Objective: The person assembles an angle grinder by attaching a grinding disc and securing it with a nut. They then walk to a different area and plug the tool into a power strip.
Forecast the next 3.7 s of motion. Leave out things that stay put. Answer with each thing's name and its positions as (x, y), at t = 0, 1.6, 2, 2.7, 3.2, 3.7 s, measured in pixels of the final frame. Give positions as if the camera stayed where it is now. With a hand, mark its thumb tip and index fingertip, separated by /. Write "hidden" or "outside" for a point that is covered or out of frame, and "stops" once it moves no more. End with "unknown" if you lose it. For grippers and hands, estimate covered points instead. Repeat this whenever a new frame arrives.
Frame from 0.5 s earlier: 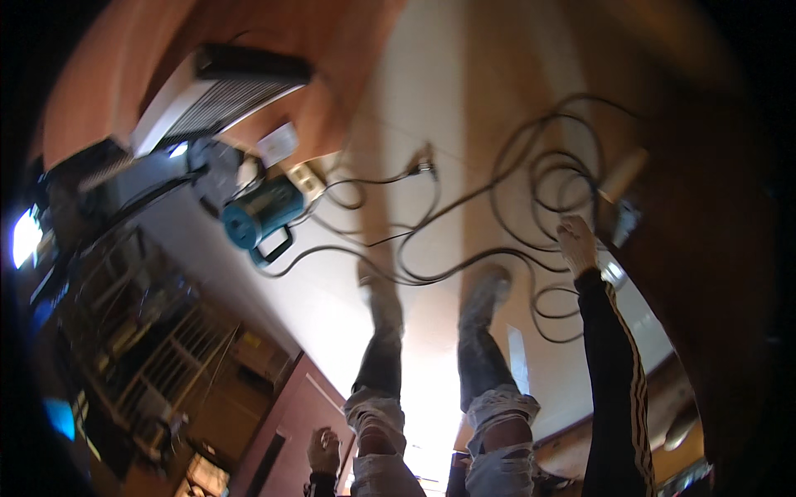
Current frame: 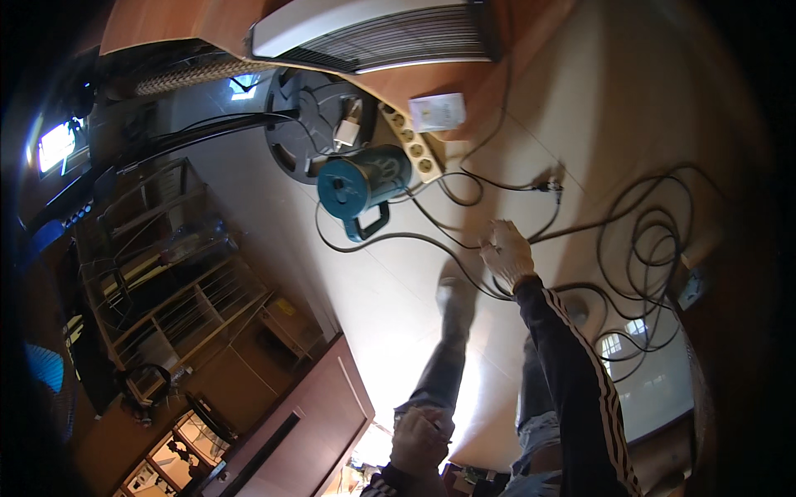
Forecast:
cream and black power strip with cord: (410, 140) (441, 226) (447, 223) (464, 233) (602, 303) hidden
black plug with thin cord: (388, 111) (421, 183) (430, 180) (413, 144) stops
left hand: (438, 428)/(434, 417) (420, 191)/(418, 179) (433, 186)/(427, 179) (427, 187)/(413, 176) (456, 363)/(466, 347) (355, 474)/(353, 465)
right hand: (486, 239)/(494, 224) (439, 273)/(463, 249) (436, 262)/(463, 227) (457, 277)/(481, 246) (532, 334)/(583, 317) unknown

